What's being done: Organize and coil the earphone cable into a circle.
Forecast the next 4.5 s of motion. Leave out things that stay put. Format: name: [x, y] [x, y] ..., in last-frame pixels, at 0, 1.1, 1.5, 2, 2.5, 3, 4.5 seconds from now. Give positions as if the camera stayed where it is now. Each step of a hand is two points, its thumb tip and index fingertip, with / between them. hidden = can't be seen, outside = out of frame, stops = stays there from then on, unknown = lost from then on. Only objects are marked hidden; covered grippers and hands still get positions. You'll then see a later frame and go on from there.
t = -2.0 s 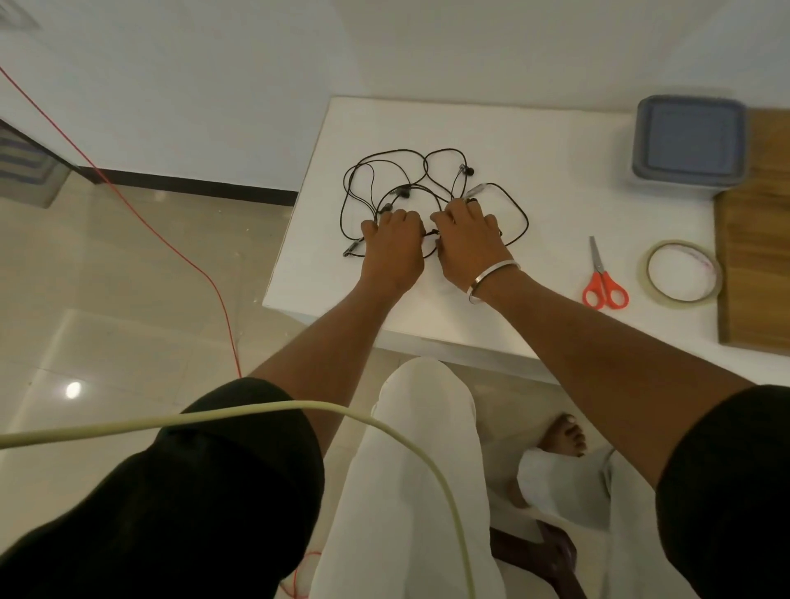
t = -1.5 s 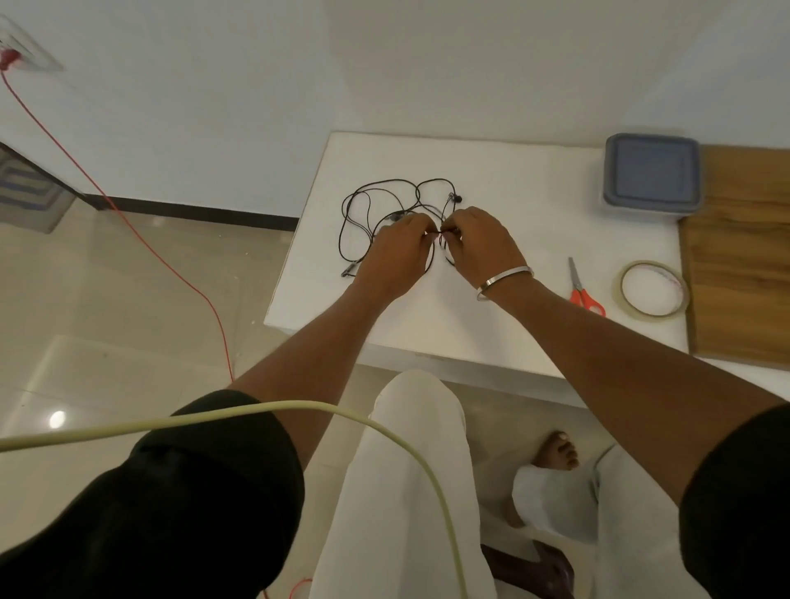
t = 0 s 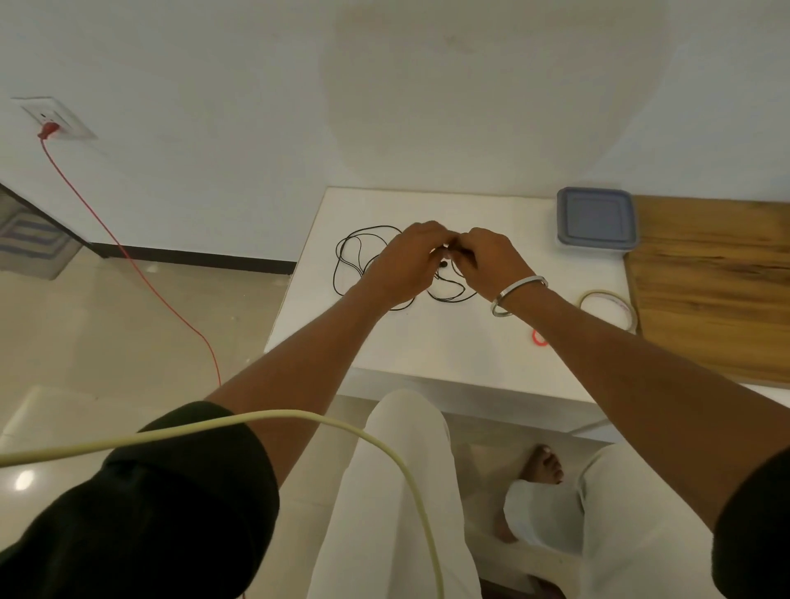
left hand: [440, 248]/[454, 235] [436, 238]/[446, 248] [376, 242]/[386, 251] [457, 249]/[463, 239] [389, 225]/[399, 237] [457, 243]/[464, 239] [428, 221]/[436, 232]
right hand: [453, 248]/[452, 255] [464, 237]/[464, 243] [490, 238]/[489, 245] [466, 238]/[468, 243] [498, 234]/[494, 241] [469, 234]/[470, 242] [488, 230]/[486, 237]

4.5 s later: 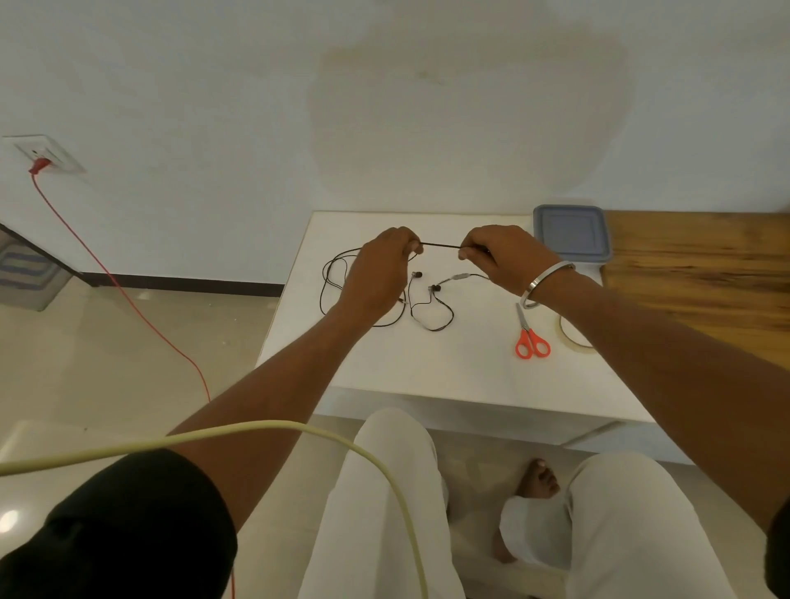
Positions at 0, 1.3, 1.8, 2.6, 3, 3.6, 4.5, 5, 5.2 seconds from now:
black wired earphones: [436, 284] [443, 277] [456, 291] [441, 268] [427, 270] [458, 269] [453, 275] [453, 274] [454, 299]
left hand: [406, 243]/[415, 252] [393, 261]/[402, 266] [443, 268]/[453, 254] [416, 268]/[420, 277] [378, 274]/[383, 285] [438, 269]/[450, 270] [438, 291]/[440, 255] [435, 260]/[445, 262] [433, 264]/[449, 263]
right hand: [463, 249]/[463, 256] [471, 258]/[474, 264] [459, 259]/[462, 262] [471, 262]/[470, 266] [487, 262]/[487, 262] [461, 265]/[465, 266] [466, 266]/[465, 275] [449, 286]/[439, 300] [439, 288]/[429, 307]

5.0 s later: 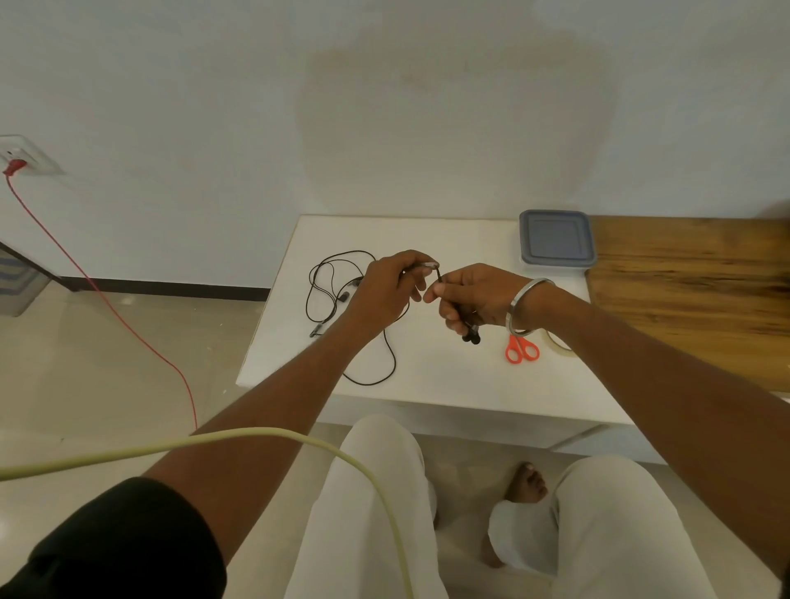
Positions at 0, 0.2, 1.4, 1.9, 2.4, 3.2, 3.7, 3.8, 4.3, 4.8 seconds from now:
black wired earphones: [439, 279] [440, 304] [458, 299] [452, 301] [443, 307] [439, 317] [427, 313] [425, 307] [433, 267] [438, 290]
left hand: [421, 265]/[431, 267] [420, 269]/[436, 268] [432, 306]/[441, 318] [422, 285]/[423, 296] [426, 305]/[423, 301] [416, 286]/[410, 291] [410, 288]/[419, 302] [409, 292]/[427, 299] [447, 316]/[462, 329] [421, 310]/[428, 321]
right hand: [435, 291]/[426, 306] [425, 294]/[415, 312] [457, 268]/[443, 284] [449, 285]/[439, 306] [439, 300]/[436, 321] [420, 305]/[417, 326] [409, 291]/[401, 309] [409, 285]/[398, 303] [432, 237]/[421, 252] [434, 280]/[431, 300]

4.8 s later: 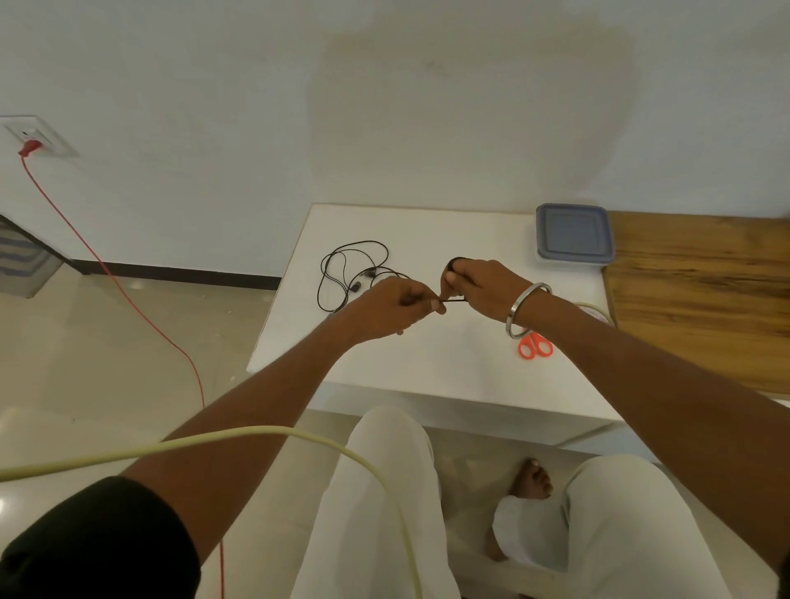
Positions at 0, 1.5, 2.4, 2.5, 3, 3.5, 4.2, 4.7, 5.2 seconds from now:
black wired earphones: [454, 282] [447, 258] [454, 310] [446, 313] [442, 262] [459, 259] [470, 279] [441, 310] [448, 250]
left hand: [436, 301]/[443, 313] [447, 313]/[459, 326] [411, 266]/[419, 270] [412, 267]/[425, 275] [428, 294]/[428, 316] [447, 308]/[462, 320] [430, 285]/[433, 294] [408, 266]/[414, 277] [442, 304]/[456, 314]
right hand: [450, 272]/[447, 292] [442, 243]/[432, 267] [433, 285]/[440, 315] [424, 276]/[428, 308] [445, 222]/[430, 246] [466, 224]/[444, 249] [445, 294]/[471, 309] [421, 266]/[423, 301] [462, 209]/[441, 230]

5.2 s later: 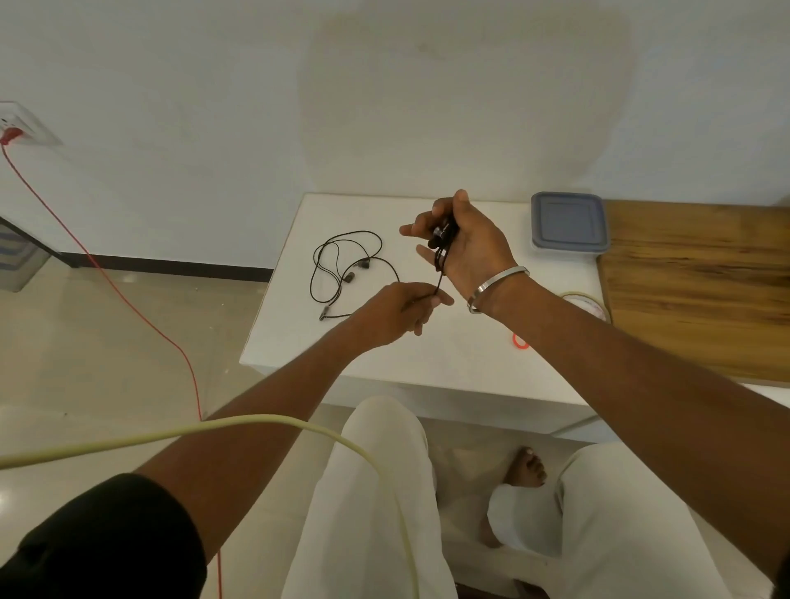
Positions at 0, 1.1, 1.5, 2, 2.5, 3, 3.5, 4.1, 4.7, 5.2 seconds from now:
black wired earphones: [442, 238] [449, 275] [448, 282] [450, 289] [436, 292] [438, 298] [445, 297] [475, 277] [467, 257] [462, 267]
left hand: [436, 294]/[450, 304] [415, 277]/[414, 269] [416, 283]/[416, 279] [433, 303]/[433, 304] [413, 301]/[417, 298] [419, 298]/[427, 295] [421, 289]/[435, 289] [454, 285]/[464, 282] [447, 266]/[453, 270] [440, 264]/[445, 267]
right hand: [456, 196]/[434, 217] [431, 296]/[438, 309] [429, 308]/[428, 314] [435, 322]/[429, 324] [421, 324]/[422, 324] [427, 326]/[428, 338] [439, 314]/[438, 318] [468, 297]/[463, 286] [467, 275]/[457, 267] [469, 267]/[467, 258]

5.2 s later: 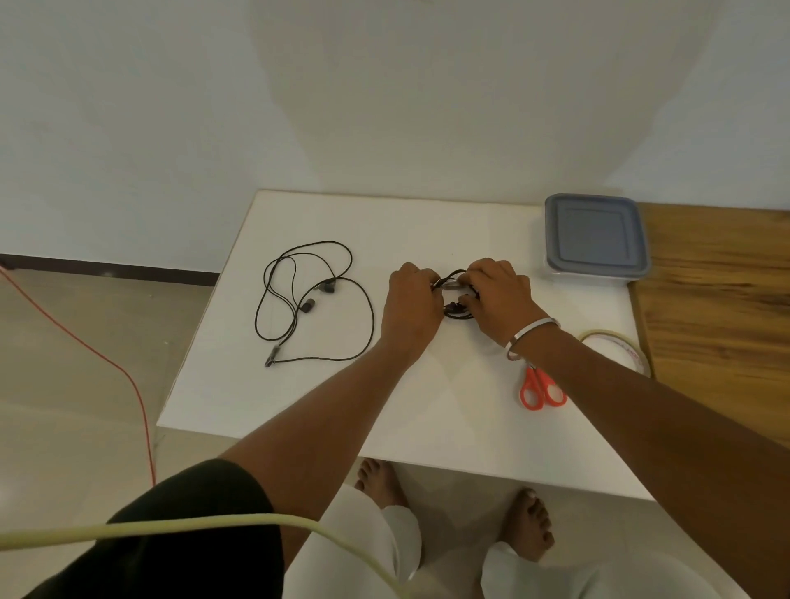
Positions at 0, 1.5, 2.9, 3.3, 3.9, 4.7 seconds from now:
left hand: [427, 290]/[433, 293] [443, 294]/[451, 289] [284, 311]/[280, 279] [281, 316]/[284, 298] [264, 317]/[271, 301] [307, 291]/[315, 274]
right hand: [465, 293]/[461, 280] [479, 281]/[469, 279] [340, 308]/[328, 283] [336, 311]/[317, 289] [330, 301]/[333, 294] [325, 276]/[320, 279]

